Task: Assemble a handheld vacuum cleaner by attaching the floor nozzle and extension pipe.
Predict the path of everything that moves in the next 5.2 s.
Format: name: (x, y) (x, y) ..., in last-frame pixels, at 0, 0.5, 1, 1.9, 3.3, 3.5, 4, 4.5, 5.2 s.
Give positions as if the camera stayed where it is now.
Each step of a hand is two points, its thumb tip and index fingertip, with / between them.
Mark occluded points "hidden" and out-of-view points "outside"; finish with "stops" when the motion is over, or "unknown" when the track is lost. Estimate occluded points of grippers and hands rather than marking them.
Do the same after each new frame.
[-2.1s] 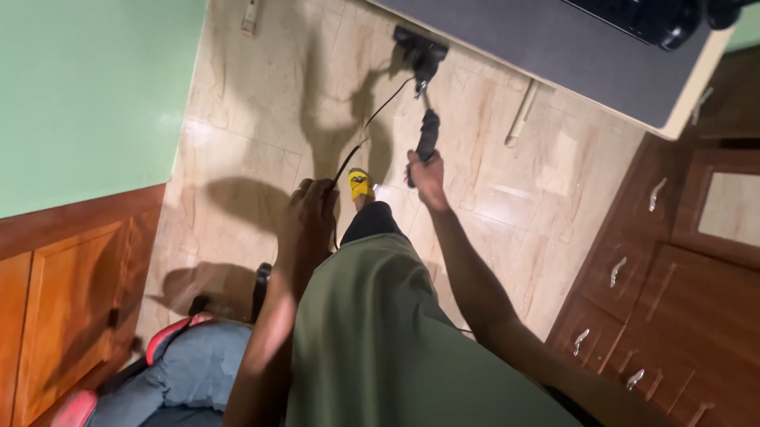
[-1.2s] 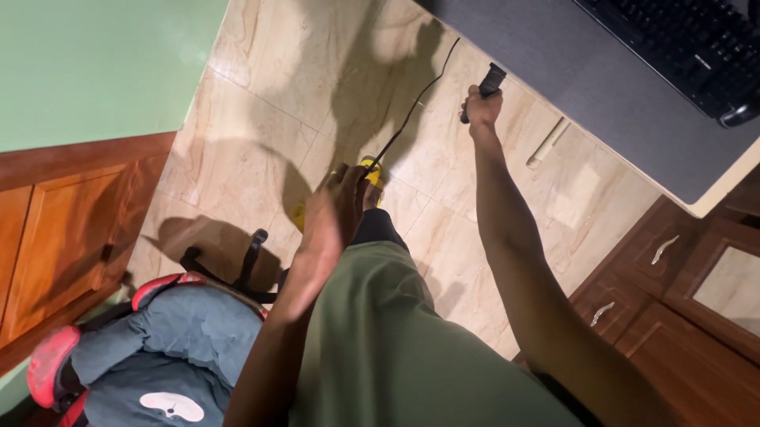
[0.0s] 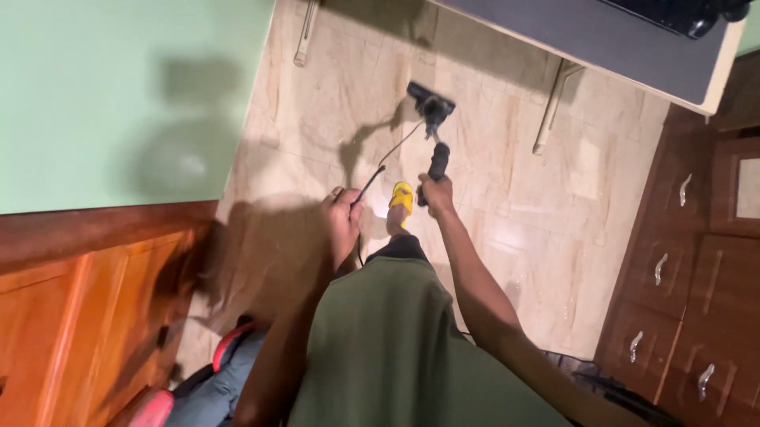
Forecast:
black stick vacuum cleaner: (435, 121) (410, 189) (419, 161) (455, 43) (427, 44) (409, 79) (385, 164) (392, 153) (406, 28)
black power cord: (382, 166) (378, 210) (379, 190) (407, 37) (375, 81) (348, 118) (343, 183) (354, 170) (355, 36)
left hand: (361, 202)/(360, 195) (363, 232)/(359, 224) (361, 215)/(358, 211) (383, 96)/(378, 98) (358, 131)/(351, 129) (337, 155)/(333, 154) (333, 202)/(329, 199) (342, 183)/(338, 179) (342, 83)/(337, 84)
right hand: (421, 175)/(423, 179) (418, 245)/(419, 247) (422, 227)/(425, 227) (446, 84)/(449, 85) (427, 100)/(430, 105) (413, 133)/(415, 139) (393, 218)/(395, 222) (405, 219)/(409, 221) (411, 94)/(413, 97)

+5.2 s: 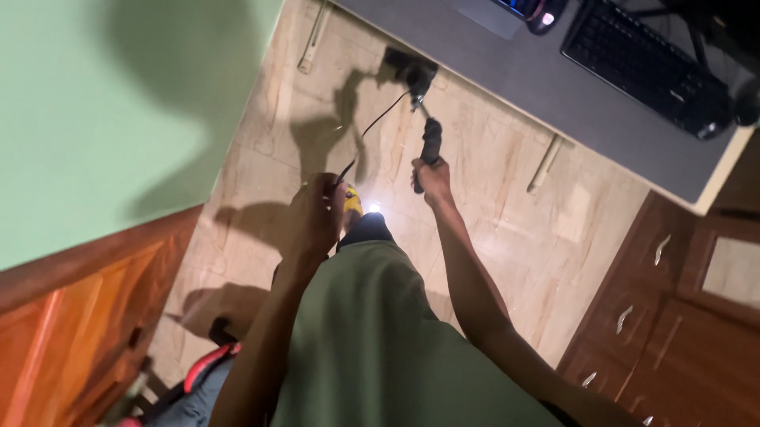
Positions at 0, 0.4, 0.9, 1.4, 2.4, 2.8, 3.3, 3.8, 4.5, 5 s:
black stick vacuum cleaner: (419, 91) (431, 84) (430, 77) (422, 79) (314, 217) (316, 210) (341, 114) (379, 54) (370, 39) (316, 74)
black power cord: (362, 136) (371, 107) (376, 108) (356, 120) (247, 259) (255, 254) (267, 164) (297, 100) (281, 94) (224, 142)
left hand: (343, 186)/(337, 181) (349, 166)/(343, 164) (357, 170)/(352, 166) (330, 194)/(329, 193) (243, 280)/(238, 274) (245, 276)/(241, 271) (261, 198)/(256, 195) (281, 166)/(274, 166) (282, 153)/(277, 155) (231, 194)/(232, 193)
right hand: (415, 160)/(417, 162) (412, 116)/(415, 119) (412, 86)/(414, 88) (401, 105)/(404, 108) (318, 273)/(322, 275) (327, 275)/(332, 275) (349, 178)/(352, 181) (367, 94)/(372, 98) (351, 67)/(355, 66) (311, 145)/(312, 146)

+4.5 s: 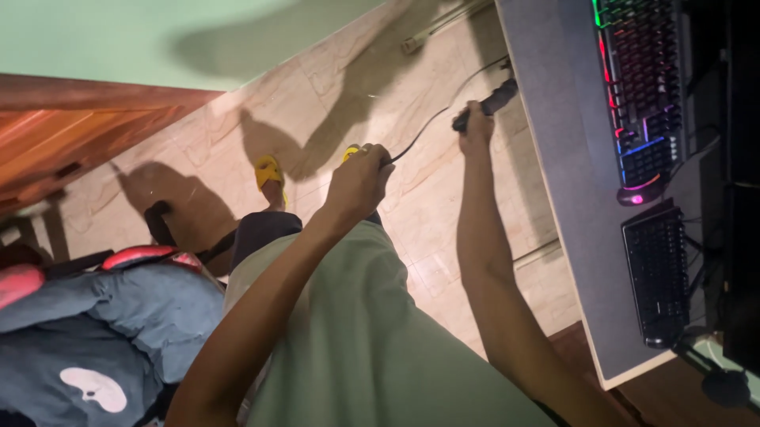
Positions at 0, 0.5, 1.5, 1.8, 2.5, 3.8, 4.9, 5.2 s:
black stick vacuum cleaner: (502, 94) (447, 95) (370, 147) (414, 108) (480, 55) (451, 82) (388, 126) (436, 88)
black power cord: (432, 119) (358, 127) (294, 163) (324, 117) (399, 65) (340, 100) (285, 123) (338, 90)
left hand: (392, 166)/(386, 163) (328, 174)/(326, 171) (272, 180)/(270, 171) (308, 152)/(305, 143) (369, 125)/(360, 121) (284, 149)/(287, 155) (267, 165)/(264, 153) (306, 139)/(309, 140)
right hand: (469, 101)/(472, 102) (393, 145)/(392, 147) (337, 213)/(337, 213) (380, 170)/(380, 171) (435, 98)/(435, 102) (411, 124)/(408, 128) (367, 177)/(364, 175) (403, 139)/(402, 141)

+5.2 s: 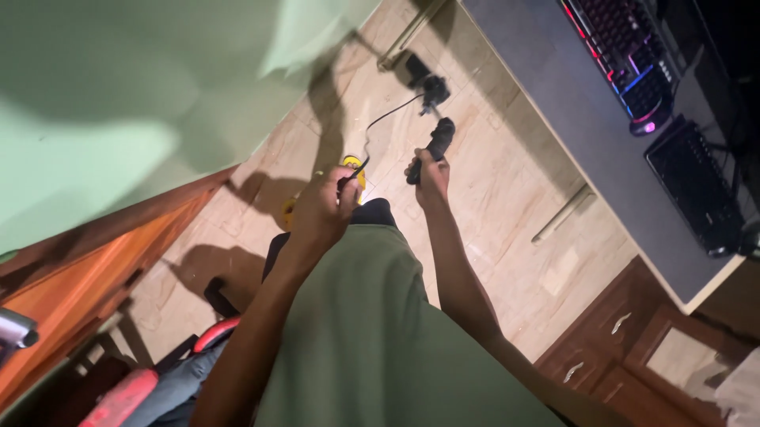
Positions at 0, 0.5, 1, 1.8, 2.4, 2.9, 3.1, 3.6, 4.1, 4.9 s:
black stick vacuum cleaner: (433, 97) (471, 62) (480, 69) (418, 111) (354, 182) (363, 159) (373, 143) (381, 87) (410, 30) (430, 16)
black power cord: (367, 132) (418, 89) (431, 95) (338, 158) (290, 232) (325, 217) (352, 201) (356, 154) (372, 104) (412, 93)
left hand: (355, 179)/(355, 179) (399, 150)/(393, 147) (403, 147)/(400, 146) (325, 203)/(325, 200) (275, 250)/(271, 242) (325, 235)/(320, 227) (356, 222)/(349, 217) (370, 190)/(364, 180) (369, 146)/(364, 138) (435, 125)/(430, 125)
right hand: (419, 150)/(419, 152) (446, 100)/(447, 103) (460, 75)/(463, 78) (407, 150)/(409, 153) (382, 238)/(388, 225) (410, 220)/(415, 211) (425, 199)/(430, 189) (443, 152)/(445, 144) (436, 124)/(445, 109) (483, 88)/(496, 74)

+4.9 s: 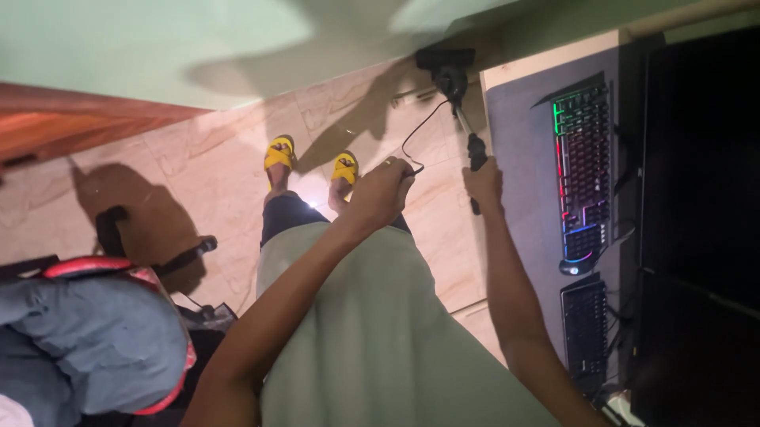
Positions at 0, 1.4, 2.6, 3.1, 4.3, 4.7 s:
black stick vacuum cleaner: (452, 89) (346, 118) (223, 162) (287, 151) (327, 114) (326, 115)
black power cord: (406, 142) (285, 184) (193, 225) (251, 206) (334, 171) (334, 171)
left hand: (412, 180)/(408, 177) (233, 241)/(230, 236) (161, 293)/(158, 287) (208, 272)/(205, 264) (297, 208)/(282, 190) (328, 195)/(311, 169)
right hand: (465, 170)/(481, 165) (376, 194)/(377, 185) (255, 235)/(262, 233) (307, 230)/(314, 227) (342, 140)/(346, 142) (350, 120)/(354, 130)

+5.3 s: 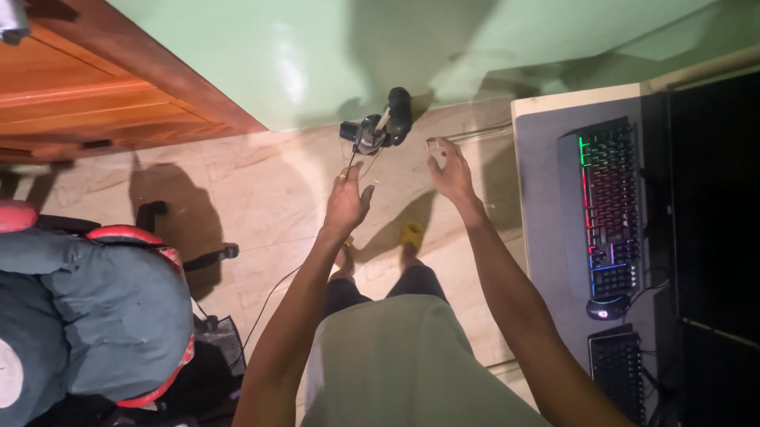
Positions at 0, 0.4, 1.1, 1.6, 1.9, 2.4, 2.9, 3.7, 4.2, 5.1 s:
black stick vacuum cleaner: (373, 133) (373, 133) (374, 143) (369, 150) (373, 152) (373, 151) (357, 153) (353, 151) (357, 149) (336, 149)
left hand: (372, 188)/(359, 162) (405, 174)/(381, 157) (363, 125)/(368, 142) (349, 137)/(354, 154) (353, 138)/(358, 154) (353, 135)/(357, 151) (354, 157)/(334, 153) (350, 148)/(346, 142) (350, 147)/(348, 139) (309, 155)/(312, 150)
right hand: (429, 159)/(439, 138) (434, 159)/(442, 144) (376, 143)/(382, 127) (382, 150)/(385, 138) (378, 150)/(383, 135) (379, 146)/(379, 135) (383, 165)/(387, 149) (380, 165)/(392, 153) (383, 166)/(391, 157) (387, 165)/(395, 157)

